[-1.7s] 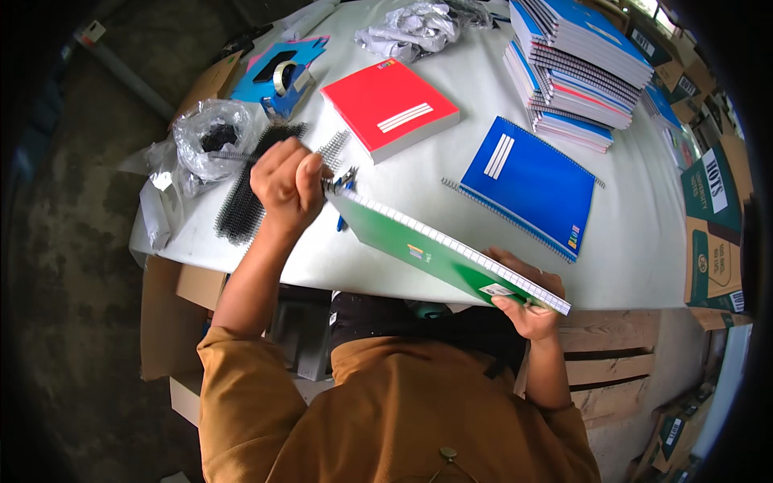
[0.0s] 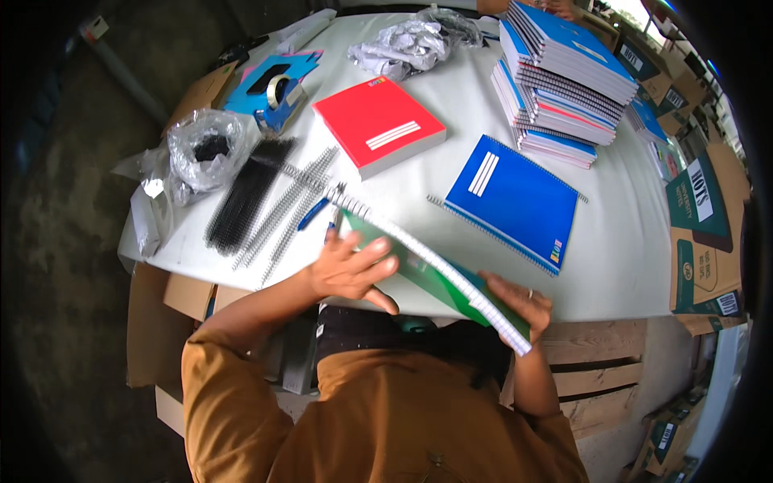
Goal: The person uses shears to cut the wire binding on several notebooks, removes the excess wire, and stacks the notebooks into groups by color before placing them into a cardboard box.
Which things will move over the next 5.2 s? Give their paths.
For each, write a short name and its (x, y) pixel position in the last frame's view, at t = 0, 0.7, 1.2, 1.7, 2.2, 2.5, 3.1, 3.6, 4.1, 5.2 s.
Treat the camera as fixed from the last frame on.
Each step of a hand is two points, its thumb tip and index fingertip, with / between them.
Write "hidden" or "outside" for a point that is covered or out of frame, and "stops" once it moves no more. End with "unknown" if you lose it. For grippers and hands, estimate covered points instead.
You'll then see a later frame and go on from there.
green notebook: (432, 273) (424, 297) (434, 285) (433, 269) (433, 284) (428, 273) (404, 248) (410, 247) (410, 252) (514, 203)
black spiral wire coil: (308, 181) (295, 205) (342, 212) (369, 199) (361, 206) (374, 208) (389, 218) (420, 222) (414, 233) (497, 245)
left hand: (393, 308)/(386, 247) (386, 298)/(347, 234) (404, 337)/(377, 274) (472, 226)/(419, 208) (428, 286)/(369, 174) (443, 330)/(426, 236) (465, 350)/(470, 271) (488, 310)/(498, 241) (487, 279)/(499, 267) (459, 218)/(451, 185)
right hand: (482, 299)/(487, 278) (459, 319)/(463, 293) (468, 309)/(476, 282) (479, 280)/(480, 250) (457, 302)/(461, 274) (450, 300)/(457, 268) (442, 296)/(448, 258) (457, 277)/(465, 248) (456, 275)/(452, 255) (543, 273)/(562, 258)

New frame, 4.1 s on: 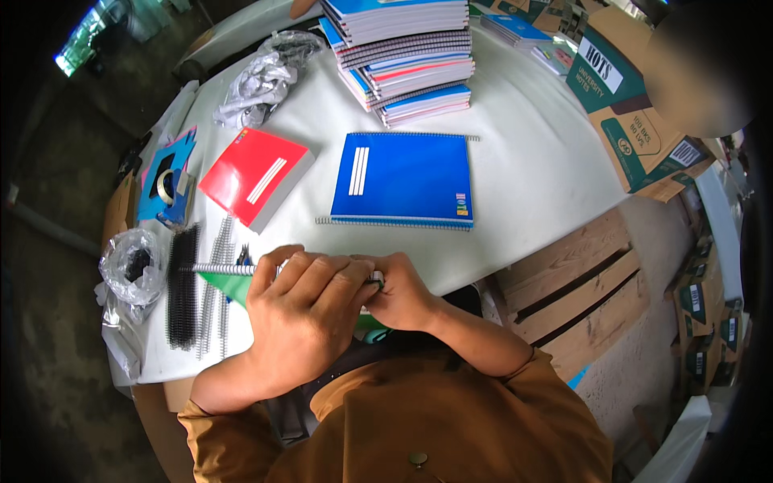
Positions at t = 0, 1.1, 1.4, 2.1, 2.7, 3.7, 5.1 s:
green notebook: (290, 290) (404, 181) (408, 176) (432, 183) (426, 183) (412, 183) (412, 183)
red notebook: (252, 173) (252, 173) (252, 173) (252, 173) (257, 165) (350, 255) (340, 264)
blue spiral notebook: (402, 179) (402, 179) (405, 184) (429, 189) hidden hidden hidden
black spiral wire coil: (287, 272) (408, 228) (408, 219) (432, 229) (419, 227) hidden (332, 224)
left hand: (360, 284)/(359, 270) (358, 222)/(338, 196) (359, 227)/(340, 189) (371, 232)/(362, 206) (272, 199)/(267, 196) (302, 292)/(298, 272) (220, 274)/(230, 283)
right hand: (348, 287)/(333, 272) (465, 231)/(476, 208) (464, 229)/(476, 208) (483, 240)/(499, 216) (460, 241)/(486, 207) (404, 273)/(405, 251) (410, 254)/(407, 240)

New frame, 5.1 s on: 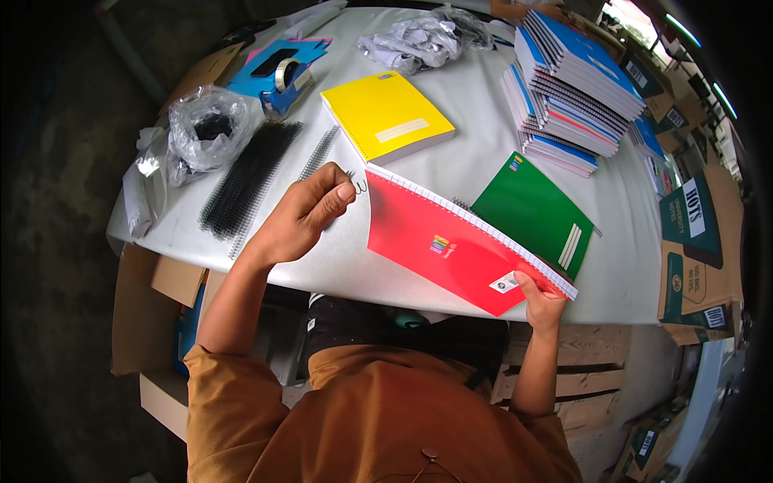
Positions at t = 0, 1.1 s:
red notebook: (453, 245) (440, 268)
black spiral wire coil: (350, 184) (307, 194)
left hand: (350, 186)/(346, 201) (330, 194)/(323, 198)
right hand: (517, 271)/(523, 259) (524, 305)/(507, 280)

